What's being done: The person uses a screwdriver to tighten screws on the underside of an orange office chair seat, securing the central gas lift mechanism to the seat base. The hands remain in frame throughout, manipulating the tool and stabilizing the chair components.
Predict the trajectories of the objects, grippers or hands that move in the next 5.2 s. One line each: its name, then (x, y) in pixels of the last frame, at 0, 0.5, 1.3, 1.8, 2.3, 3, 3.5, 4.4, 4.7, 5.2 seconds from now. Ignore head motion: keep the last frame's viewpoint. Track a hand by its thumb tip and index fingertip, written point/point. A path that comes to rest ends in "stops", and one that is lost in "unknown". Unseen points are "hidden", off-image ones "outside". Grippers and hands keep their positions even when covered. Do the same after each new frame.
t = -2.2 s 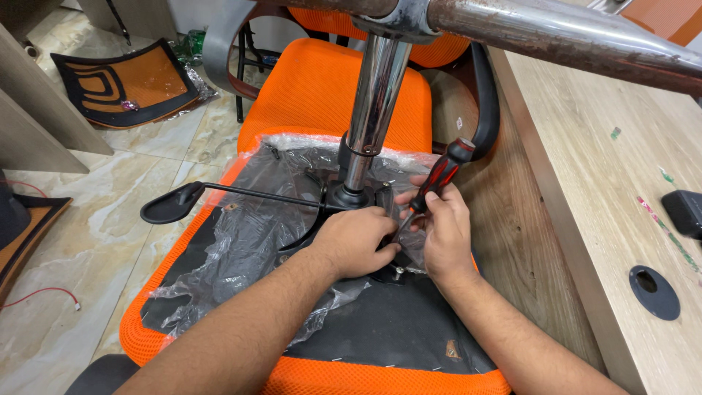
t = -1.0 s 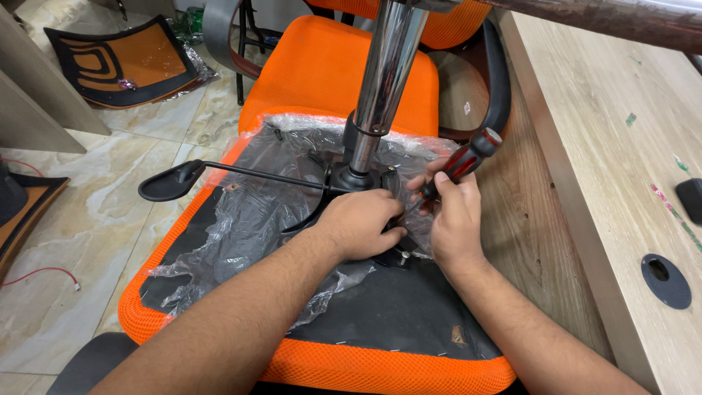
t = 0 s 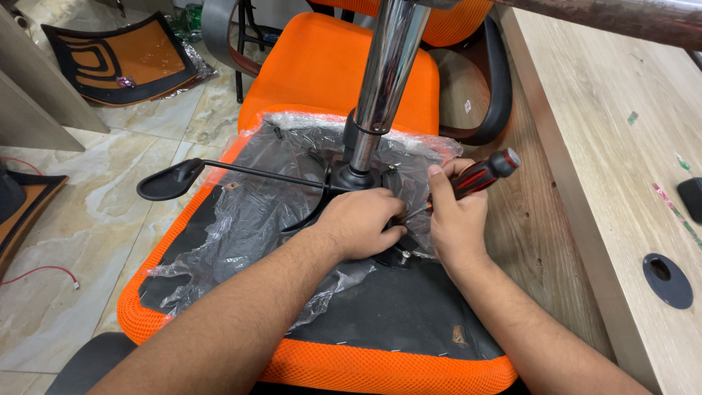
red and black screwdriver: (465, 183) (449, 167) (461, 176) (439, 167) (441, 160) (435, 165) (437, 158) (442, 161) (456, 178) (438, 170)
right hand: (432, 168)/(442, 174) (436, 172)/(436, 166) (445, 163)/(443, 168) (412, 180)/(425, 163) (427, 178)/(424, 161) (408, 185)/(420, 170) (423, 181)/(421, 162) (428, 176)/(423, 164) (429, 173)/(440, 171) (408, 188)/(429, 166)

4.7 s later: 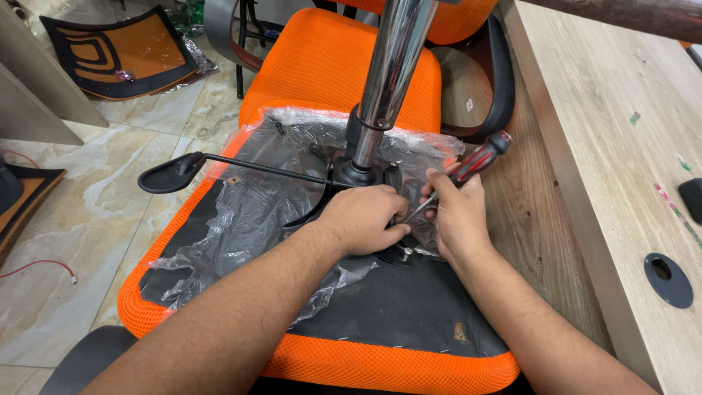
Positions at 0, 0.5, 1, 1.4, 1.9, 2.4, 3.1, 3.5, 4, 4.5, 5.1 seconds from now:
red and black screwdriver: (458, 176) (441, 167) (446, 160) (462, 171) (440, 165) (450, 164) (440, 159) (455, 164) (455, 163) (449, 172) (447, 165)
right hand: (431, 170)/(443, 168) (410, 185)/(432, 163) (433, 174)/(426, 157) (427, 167)/(433, 170) (417, 182)/(425, 172) (438, 176)/(431, 157) (425, 178)/(426, 161) (430, 172)/(433, 167) (429, 172)/(428, 165) (412, 180)/(427, 185) (417, 177)/(430, 174)

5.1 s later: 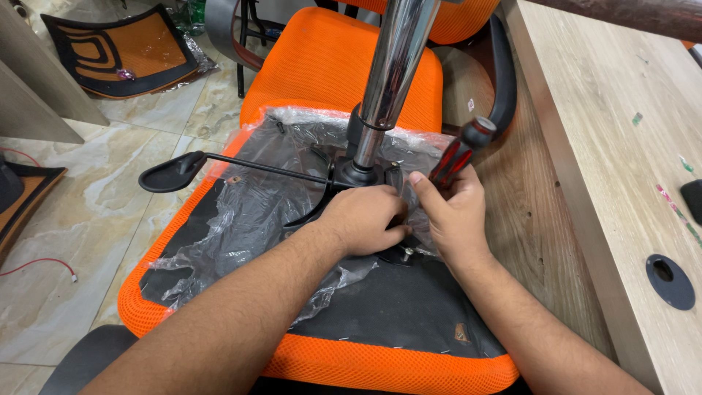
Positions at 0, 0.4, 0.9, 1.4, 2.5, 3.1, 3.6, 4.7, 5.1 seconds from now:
red and black screwdriver: (449, 166) (448, 160) (446, 159) (446, 160) (466, 179) (465, 177) (468, 173) (462, 174) (462, 169)
right hand: (418, 177)/(431, 174) (434, 176)/(426, 167) (433, 178)/(425, 169) (439, 172)/(429, 166) (444, 164)/(445, 171) (439, 168)/(443, 174) (447, 163)/(450, 169) (454, 164)/(443, 160) (441, 162)/(447, 163)

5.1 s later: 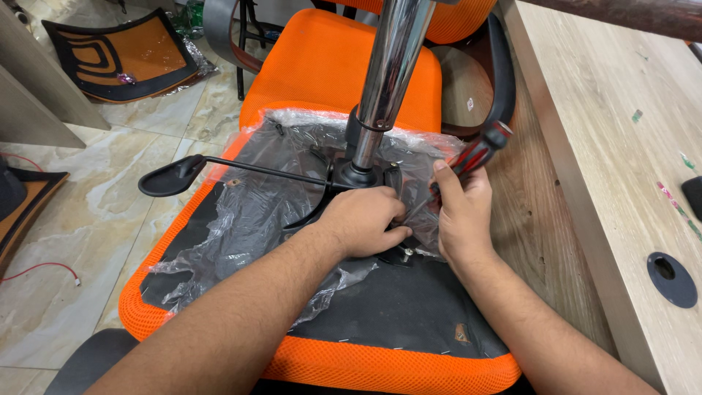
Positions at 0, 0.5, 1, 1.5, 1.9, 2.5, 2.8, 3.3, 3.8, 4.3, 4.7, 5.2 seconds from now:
red and black screwdriver: (461, 169) (452, 167) (453, 167) (464, 177) (464, 169) (459, 165) (468, 179) (468, 177) (462, 168) (455, 166) (456, 183) (459, 176)
right hand: (439, 162)/(446, 163) (479, 157)/(438, 161) (476, 159)/(443, 161) (462, 155)/(447, 169) (454, 157)/(450, 167) (463, 166)/(445, 161) (445, 162)/(448, 177) (451, 158)/(450, 170) (447, 160)/(449, 163) (473, 140)/(450, 147) (491, 154)/(456, 157) (499, 149)/(459, 167)

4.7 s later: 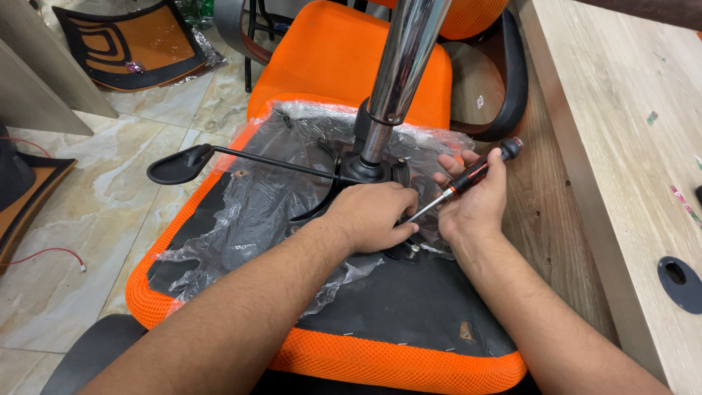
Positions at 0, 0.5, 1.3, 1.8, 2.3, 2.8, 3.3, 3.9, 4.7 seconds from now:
red and black screwdriver: (464, 180) (467, 174) (467, 178) (462, 174) (466, 178) (461, 175) (470, 178) (477, 183) (481, 181)
left hand: (414, 231)/(401, 218) (420, 229)/(407, 218) (416, 231)/(402, 222) (415, 231)/(399, 221) (416, 231)/(407, 216) (416, 232)/(404, 217) (417, 234)/(402, 230) (421, 222)/(405, 211) (419, 189)/(398, 199)
right hand: (501, 152)/(465, 154) (510, 146)/(468, 164) (482, 144)/(464, 163) (516, 154)/(462, 156) (471, 149)/(463, 166) (487, 162)/(461, 153) (479, 152)/(467, 165) (519, 161)/(476, 169) (525, 162)/(483, 170)

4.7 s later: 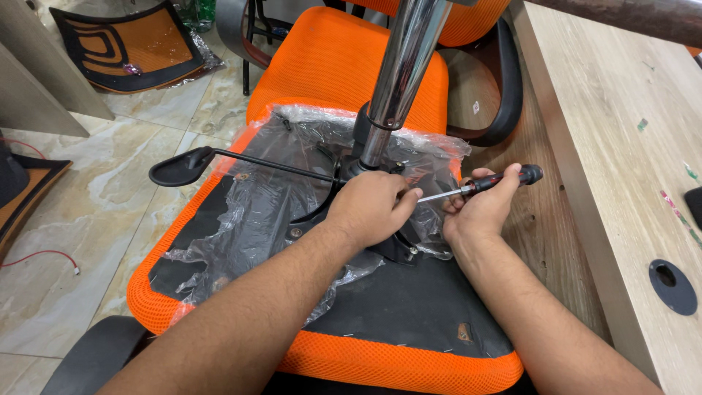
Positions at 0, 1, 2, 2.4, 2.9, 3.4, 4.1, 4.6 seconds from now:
red and black screwdriver: (478, 185) (472, 186) (466, 184) (463, 182) (447, 179) (466, 188) (471, 190) (484, 183)
left hand: (418, 193)/(397, 203) (400, 208)/(401, 191) (401, 201)/(406, 196) (399, 200)/(404, 197) (401, 199)/(407, 196) (404, 204)/(406, 197) (397, 213)/(411, 191) (398, 210)/(406, 196)
right hand: (521, 167)/(480, 175) (512, 163)/(479, 174) (490, 161)/(464, 180) (477, 157)/(458, 173) (446, 160)/(433, 181) (492, 166)/(464, 182) (509, 167)/(478, 184) (516, 156)/(490, 171)

